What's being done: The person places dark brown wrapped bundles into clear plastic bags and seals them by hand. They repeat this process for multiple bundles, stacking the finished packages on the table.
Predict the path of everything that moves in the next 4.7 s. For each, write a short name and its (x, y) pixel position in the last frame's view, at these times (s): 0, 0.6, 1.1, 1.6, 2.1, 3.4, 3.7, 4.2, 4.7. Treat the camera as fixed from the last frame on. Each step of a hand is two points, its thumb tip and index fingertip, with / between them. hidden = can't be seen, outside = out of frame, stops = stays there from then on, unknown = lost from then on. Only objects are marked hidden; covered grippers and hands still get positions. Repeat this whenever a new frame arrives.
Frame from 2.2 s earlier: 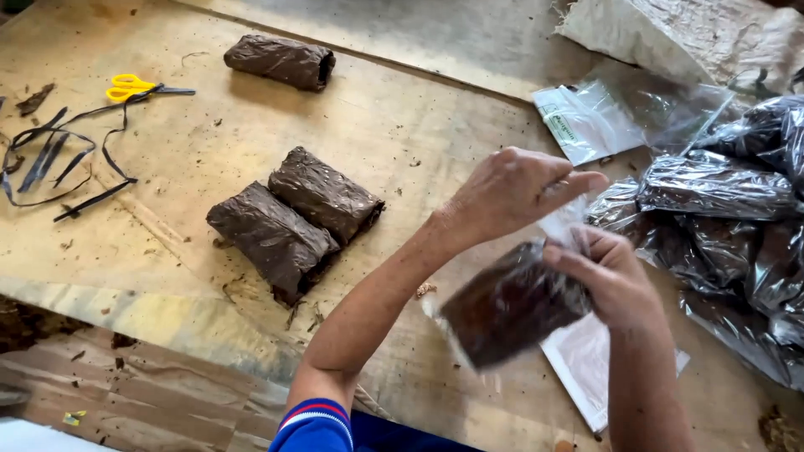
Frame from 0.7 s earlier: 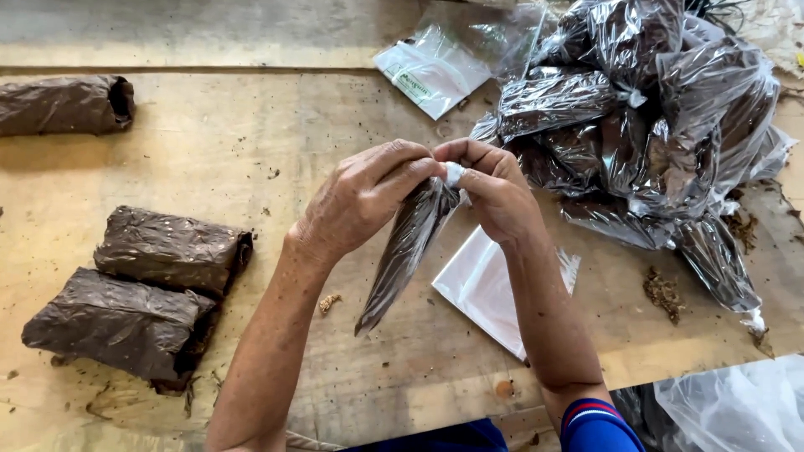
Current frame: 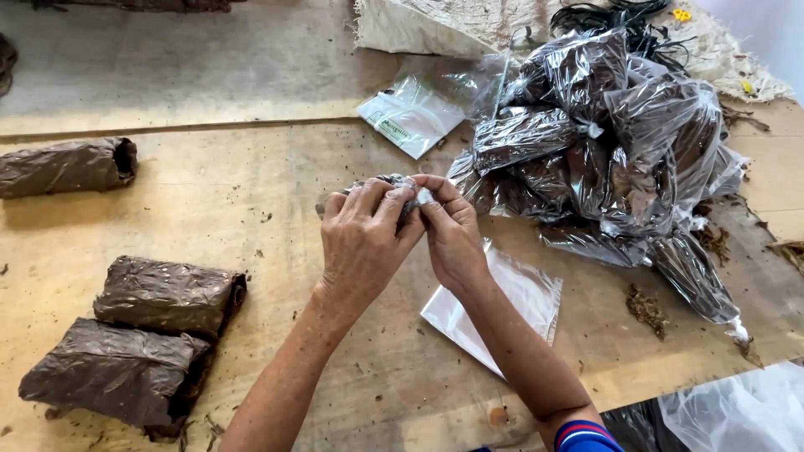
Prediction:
brown bundle in clear plastic bag: (371, 201) (401, 223) (398, 230) (340, 216) (564, 149) (446, 159) stops
stack of folded clear plastic bags: (496, 308) (496, 308) (496, 308) (496, 308) (496, 308) (496, 308) (496, 308) (492, 297) (488, 289)
left hand: (413, 205)/(411, 196) (399, 200)/(395, 200) (406, 194)/(390, 196) (299, 157)/(293, 180) (325, 158)/(329, 157) (368, 235)/(356, 206) (352, 236)/(356, 223) (415, 248)/(412, 251) (441, 254)/(439, 256)
right hand: (419, 192)/(412, 176) (412, 204)/(405, 201) (413, 192)/(403, 190) (399, 255)/(389, 206) (559, 135)/(572, 124) unknown

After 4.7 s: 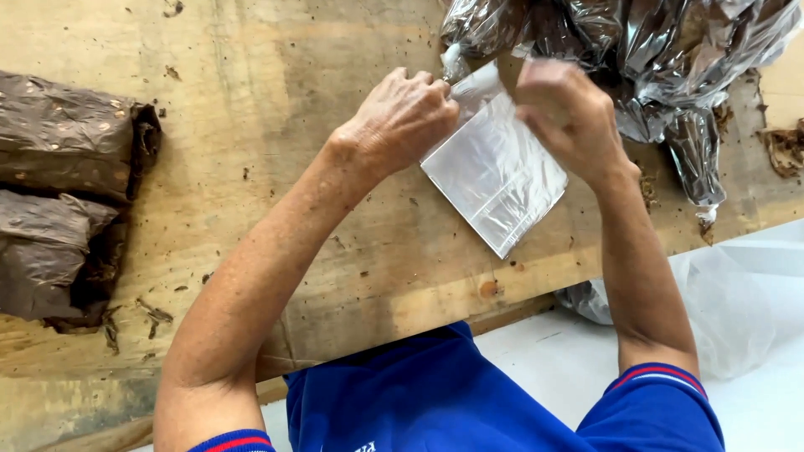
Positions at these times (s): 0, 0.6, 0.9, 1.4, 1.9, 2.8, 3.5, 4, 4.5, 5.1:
clear plastic bag: hidden (497, 130) (500, 50) (429, 42) (413, 80) outside outside outside outside (340, 18)
stack of folded clear plastic bags: (495, 169) (504, 182) (482, 169) (491, 165) (507, 180) (538, 161) stops
left hand: (437, 116)/(433, 118) (491, 184)/(464, 137) (449, 54)/(435, 69) (416, 28)/(392, 40) outside/(346, 50) outside outside unknown
right hand: (516, 115)/(524, 84) (511, 127)/(516, 125) (564, 79)/(570, 62) (415, 137)/(412, 101) (450, 138)/(462, 148) (490, 120)/(518, 94) (371, 143)/(397, 24) (628, 18)/(648, 12) (560, 150)/(550, 101) (465, 59)/(420, 70)

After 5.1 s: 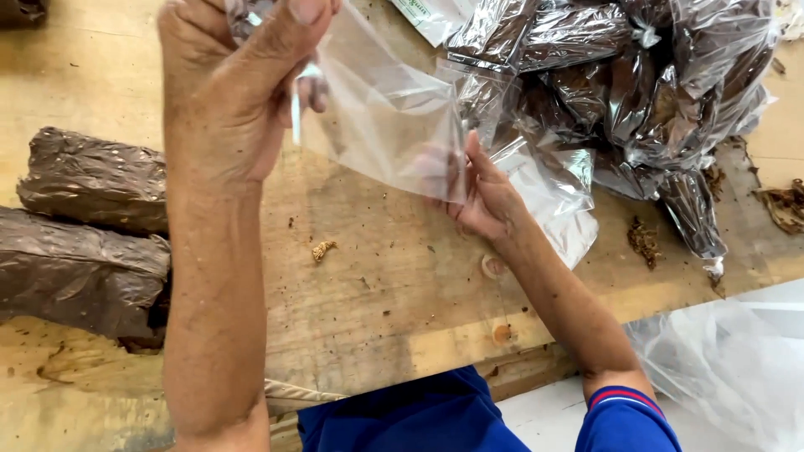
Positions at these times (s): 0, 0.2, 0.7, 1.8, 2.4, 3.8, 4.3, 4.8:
clear plastic bag: (377, 113) (359, 115) (340, 101) (369, 108) (365, 109) (371, 110) stops
left hand: (318, 8)/outside (260, 14)/(255, 11) (451, 142)/(448, 132) (446, 161)/(444, 148) (449, 164)/(447, 155) (445, 147)/(437, 119) (434, 134)/(425, 131) (440, 135)/(430, 133)
right hand: (472, 137)/(436, 145) (461, 131)/(457, 127) (440, 147)/(436, 142) (447, 147)/(446, 154) (452, 144)/(453, 150) (453, 153)/(451, 162) (433, 166)/(437, 164) (437, 163)/(448, 156)

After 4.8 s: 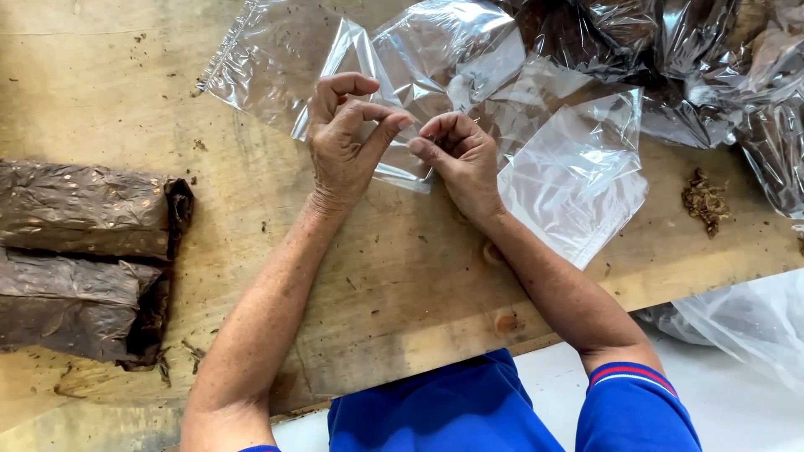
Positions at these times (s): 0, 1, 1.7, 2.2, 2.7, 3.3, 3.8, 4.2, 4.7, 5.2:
clear plastic bag: (320, 85) (321, 93) (347, 80) (348, 80) (342, 84) (335, 89) (337, 91) (336, 89) (366, 89) (365, 94)
left hand: (405, 113)/(394, 111) (406, 115)/(397, 110) (432, 138)/(417, 123) (430, 130)/(417, 114) (437, 131)/(421, 123) (436, 133)/(429, 131) (434, 131)/(428, 130) (429, 128)/(425, 128) (348, 89)/(348, 92) (413, 127)/(415, 127)
right hand: (412, 143)/(427, 133) (414, 143)/(412, 149) (443, 102)/(438, 109) (450, 104)/(458, 110) (444, 112)/(432, 117) (441, 118)/(436, 126) (435, 119)/(429, 132) (441, 120)/(434, 135) (496, 95)/(478, 111) (455, 154)/(462, 116)

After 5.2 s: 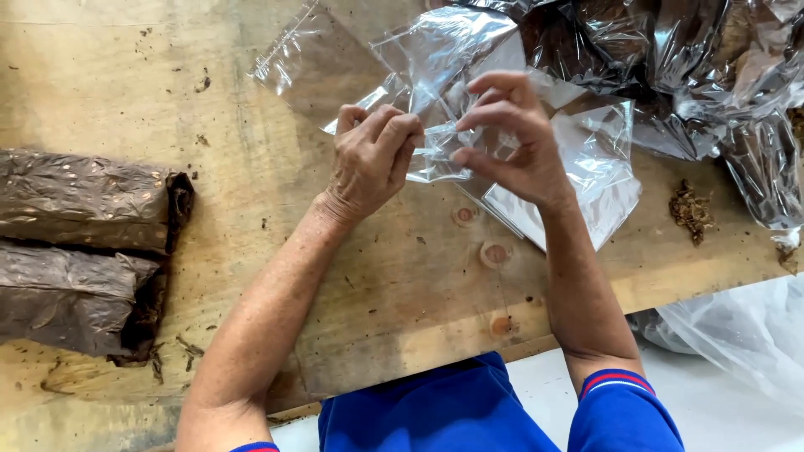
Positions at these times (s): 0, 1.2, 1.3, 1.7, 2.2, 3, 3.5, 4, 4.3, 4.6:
dark brown leaf bundle: (90, 201) (90, 201) (90, 201) (90, 201) (90, 201) (122, 179) (240, 132) (428, 217) (414, 210) (386, 176)
clear plastic bag: (371, 94) (411, 94) (411, 91) (409, 98) (415, 89) (449, 72) (454, 70) (446, 74) (428, 76) (433, 60)
left hand: (416, 128)/(418, 128) (397, 134)/(396, 132) (401, 132)/(399, 130) (410, 136)/(394, 140) (389, 136)/(378, 91) (111, 198)/(94, 141) (272, 141)/(245, 68) (421, 223)/(418, 125) (408, 214)/(405, 111) (388, 166)/(369, 92)
right hand: (456, 155)/(464, 119) (440, 136)/(463, 135) (428, 142)/(464, 139) (451, 121)/(450, 150) (467, 98)/(465, 137) (454, 109)/(474, 112) (493, 75)/(485, 78) (486, 94)/(470, 111) (469, 109)/(448, 109) (458, 105)/(445, 84)

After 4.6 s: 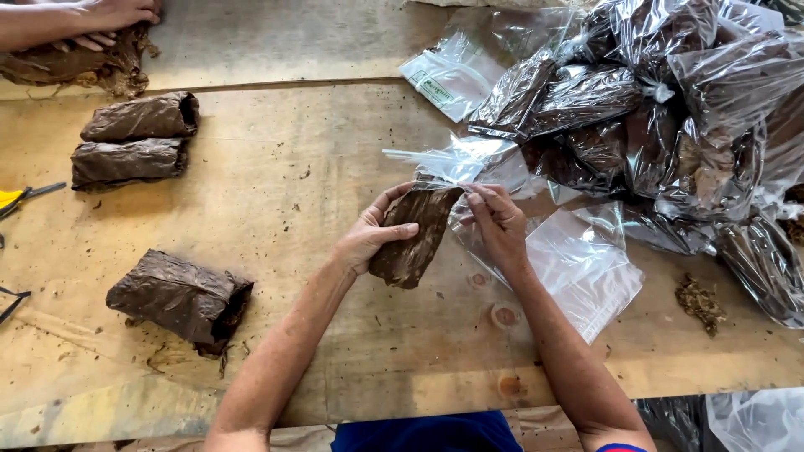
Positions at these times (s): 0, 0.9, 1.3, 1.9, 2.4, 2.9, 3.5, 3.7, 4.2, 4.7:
dark brown leaf bundle: (415, 234) (415, 238) (429, 215) (421, 229) (442, 266) (424, 231) (407, 223) (404, 217) (402, 209) (414, 213)
clear plastic bag: (455, 167) (444, 178) (457, 158) (452, 158) (465, 171) (472, 164) (450, 163) (453, 168) (443, 165) (447, 168)
left hand: (419, 231)/(412, 185) (425, 206)/(408, 187) (432, 211)/(424, 187) (426, 231)/(424, 204) (445, 259)/(455, 235) (426, 240)/(436, 223) (419, 216)/(418, 202) (409, 209)/(408, 198) (410, 203)/(404, 193) (389, 193)/(385, 192)
right hand: (471, 196)/(463, 182) (428, 227)/(433, 207) (438, 217)/(449, 199) (444, 219)/(459, 197) (445, 223)/(437, 212) (426, 249)/(416, 245) (445, 224)/(447, 216) (438, 241)/(442, 237) (428, 236)/(442, 217) (435, 229)/(448, 208)

